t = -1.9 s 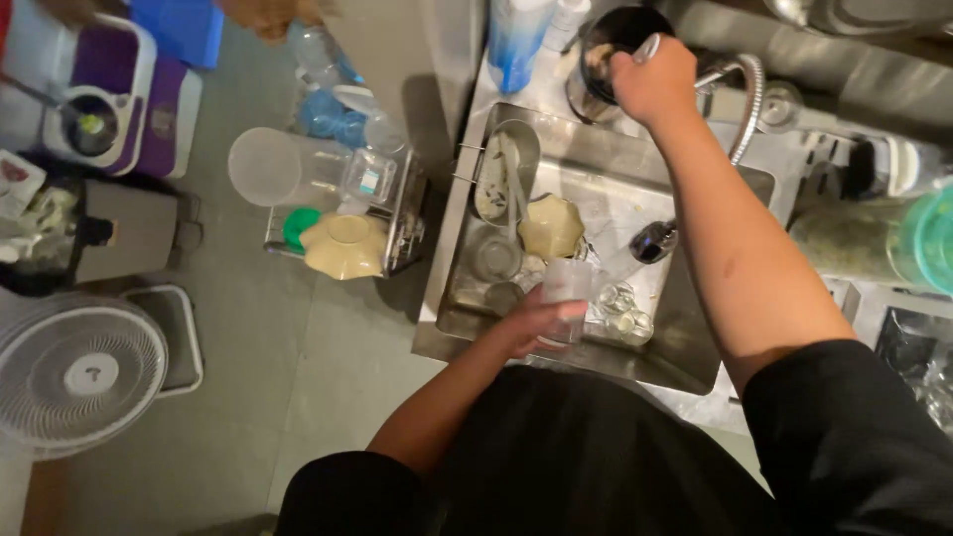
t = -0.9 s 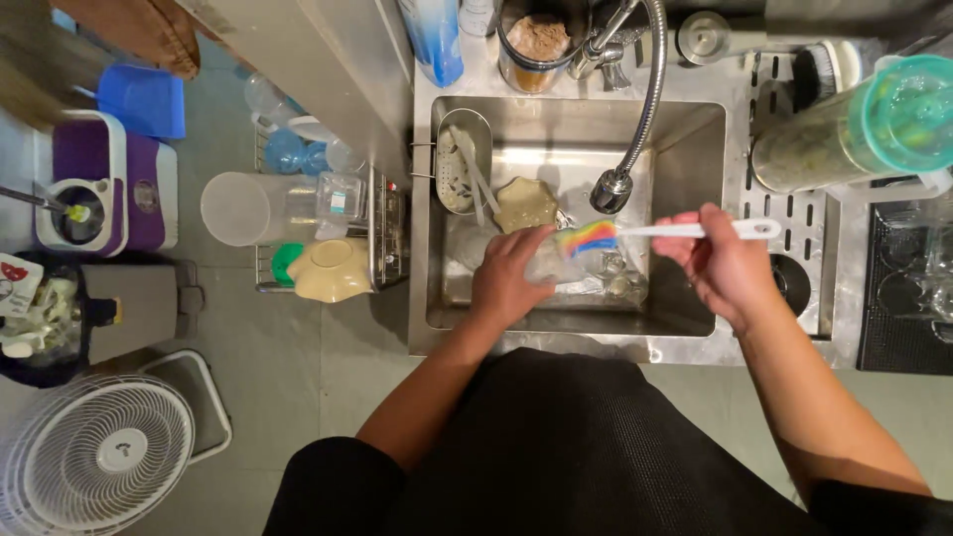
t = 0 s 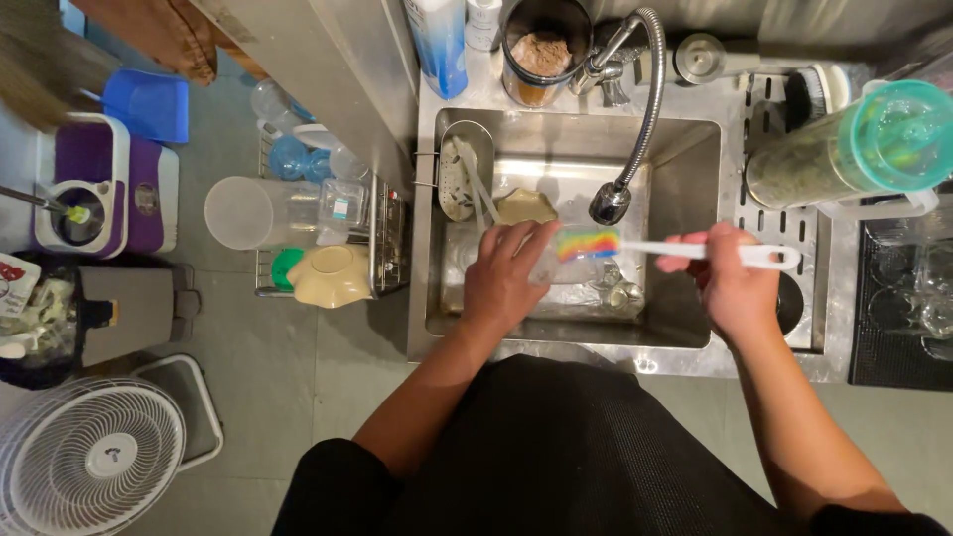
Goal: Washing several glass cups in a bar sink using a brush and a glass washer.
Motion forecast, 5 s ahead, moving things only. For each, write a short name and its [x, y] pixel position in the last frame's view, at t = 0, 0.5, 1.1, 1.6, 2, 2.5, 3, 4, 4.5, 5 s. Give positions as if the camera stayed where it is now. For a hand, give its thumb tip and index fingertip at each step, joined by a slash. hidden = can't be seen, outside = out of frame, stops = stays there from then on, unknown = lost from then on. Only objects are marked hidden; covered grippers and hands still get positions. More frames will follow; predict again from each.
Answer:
rainbow sponge brush with white handle: [667, 249] [650, 252] [647, 260] [624, 262] [628, 252] [637, 265] [630, 262] [638, 271] [631, 216] [641, 201]
clear glass cup: [560, 258] [576, 264] [560, 249] [581, 273] [575, 268] [556, 265] [576, 261] [552, 271] [577, 251] [580, 246]
left hand: [546, 277]/[557, 225] [557, 286]/[575, 233] [534, 263]/[561, 218] [567, 305]/[583, 234] [558, 299]/[571, 232] [539, 286]/[556, 226] [554, 289]/[568, 229] [555, 286]/[563, 228] [571, 289]/[561, 222] [575, 281]/[563, 217]
right hand: [710, 236]/[680, 252] [680, 235]/[651, 253] [703, 237]/[678, 251] [651, 232]/[632, 250] [657, 224]/[637, 242] [687, 228]/[665, 246] [659, 228]/[639, 246] [686, 238]/[666, 254] [670, 154]/[660, 165] [697, 122]/[687, 141]

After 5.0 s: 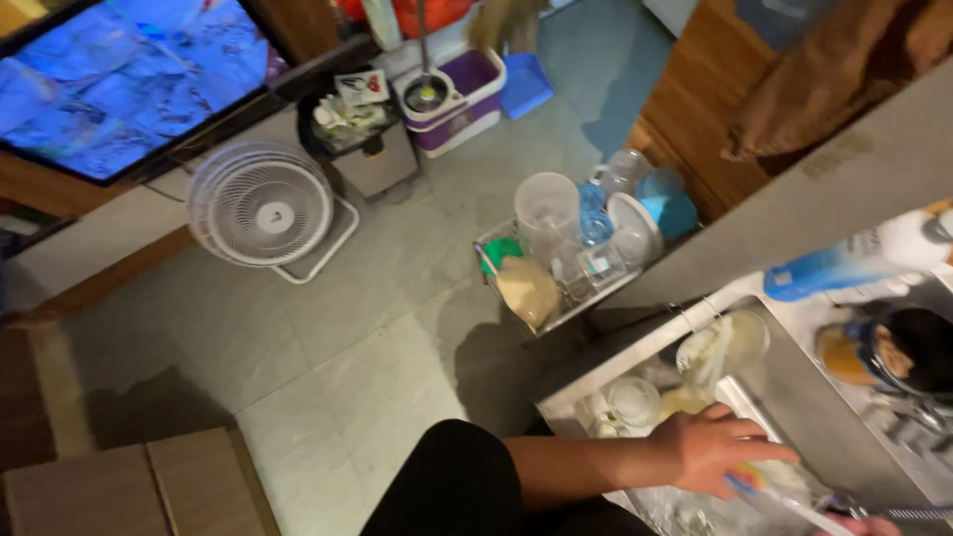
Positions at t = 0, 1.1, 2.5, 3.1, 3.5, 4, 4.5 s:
rainbow sponge brush with white handle: [792, 505] [923, 369] [923, 369] outside outside outside outside
clear glass cup: [771, 487] [728, 486] [696, 482] [673, 463] [723, 490] [751, 512] [744, 491]
left hand: [728, 498]/[789, 454] [711, 523]/[731, 472] [680, 512]/[695, 463] [691, 493]/[699, 445] [703, 491]/[770, 471] [703, 515]/[778, 492] [700, 485]/[771, 468]
right hand: [936, 528]/[906, 526] outside [856, 370]/[919, 377] outside outside outside outside

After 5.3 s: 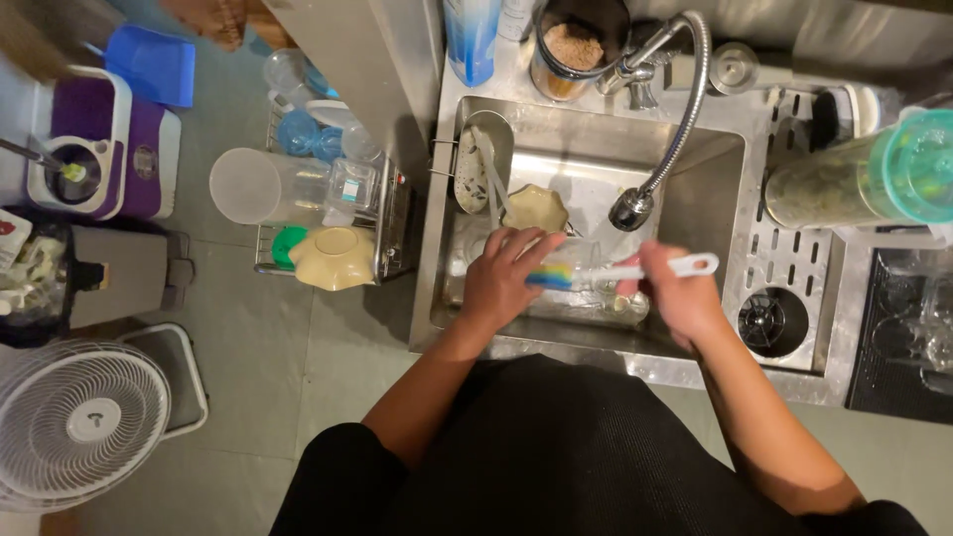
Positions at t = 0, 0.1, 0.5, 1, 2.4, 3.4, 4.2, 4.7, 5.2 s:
rainbow sponge brush with white handle: [616, 272] [626, 268] [639, 269] [688, 252] [639, 59] [565, 56] stops
clear glass cup: [566, 266] [560, 267] [554, 266] [544, 264] [581, 271] [568, 286] [575, 279] [562, 263] [571, 268]
left hand: [543, 289]/[558, 233] [540, 289]/[550, 234] [537, 289]/[540, 233] [539, 283]/[537, 231] [578, 310]/[565, 250] [578, 306]/[571, 266] [561, 312]/[573, 257] [556, 296]/[553, 246] [569, 297]/[569, 244]
right hand: [657, 235]/[632, 258] [666, 235]/[641, 260] [683, 237]/[664, 261] [752, 232]/[725, 249] [663, 89]/[705, 49] [580, 256]/[584, 264] [586, 264]/[592, 249] [614, 255]/[613, 255] [577, 258]/[575, 271]

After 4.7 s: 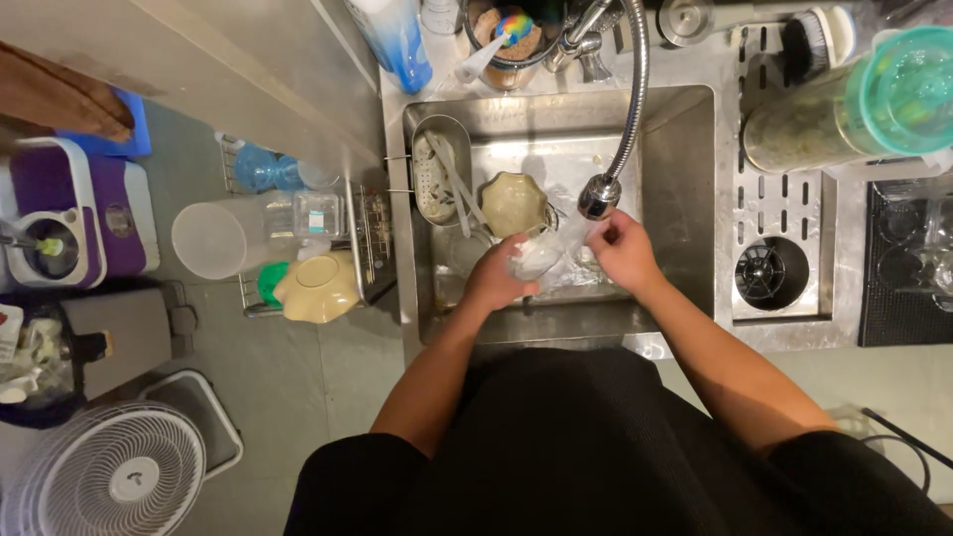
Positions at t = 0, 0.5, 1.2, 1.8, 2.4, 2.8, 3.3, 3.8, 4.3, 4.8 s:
right hand: [587, 238]/[587, 238] [549, 249]/[550, 261] [553, 254]/[549, 257] [552, 249]/[549, 254] [555, 249]/[550, 255] [550, 254]/[548, 257] [549, 251]/[541, 254] [550, 262]/[554, 273] [560, 272]/[558, 269] [563, 281]/[563, 273]

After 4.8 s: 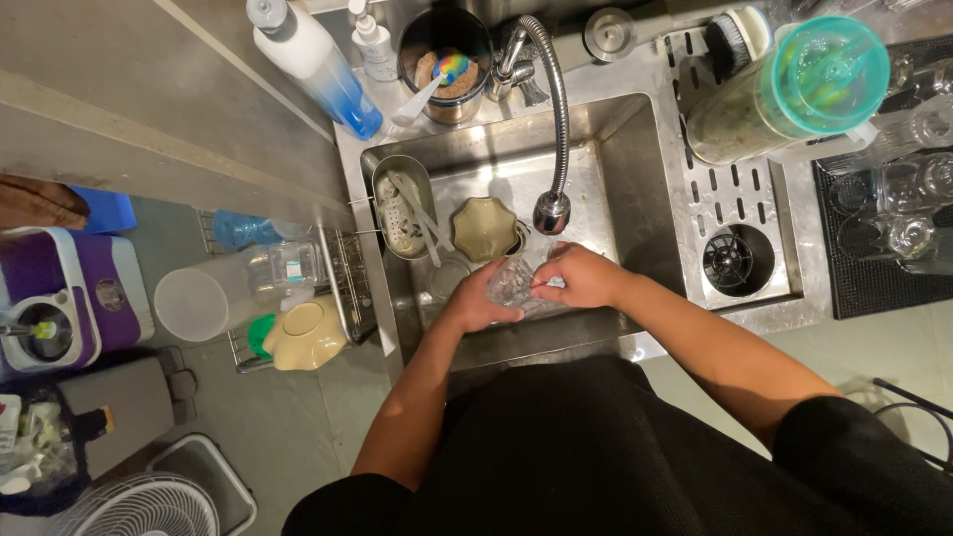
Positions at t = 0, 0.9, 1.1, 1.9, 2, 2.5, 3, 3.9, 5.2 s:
clear glass cup: [512, 283] [519, 289] [519, 289] [515, 271] [513, 269] [520, 275] [522, 273] [541, 264] [529, 273]
left hand: [518, 317]/[505, 258] [521, 318]/[521, 260] [521, 317]/[522, 259] [522, 299]/[505, 244] [520, 296]/[502, 243] [532, 307]/[517, 255] [528, 309]/[514, 250] [532, 296]/[525, 245] [534, 298]/[514, 248]
right hand: [538, 298]/[538, 290] [545, 317]/[536, 306] [546, 316]/[535, 306] [532, 289]/[521, 286] [527, 276]/[517, 277] [533, 276]/[538, 275] [526, 275]/[529, 280] [566, 245]/[564, 248] [529, 254]/[532, 277]

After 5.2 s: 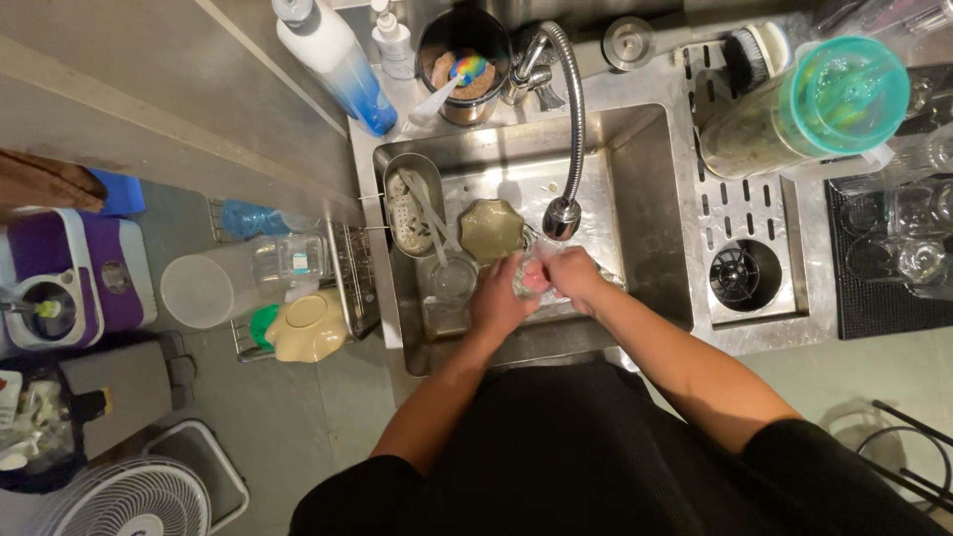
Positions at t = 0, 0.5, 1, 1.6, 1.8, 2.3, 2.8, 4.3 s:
clear glass cup: [532, 275] [544, 277] [548, 279] [531, 283] [532, 291] [566, 273] [614, 281] [906, 309]
left hand: [536, 301]/[517, 250] [551, 308]/[532, 259] [556, 305]/[540, 257] [550, 313]/[536, 280] [545, 323]/[538, 295] [591, 309]/[558, 244] [624, 306]/[608, 239] [579, 283]/[564, 252]
right hand: [533, 256]/[534, 280] [536, 257]/[551, 273] [552, 253]/[551, 270] [530, 281]/[543, 279] [540, 280]/[545, 284] [604, 240]/[608, 255] [616, 302]/[635, 242] [885, 337]/[937, 285]

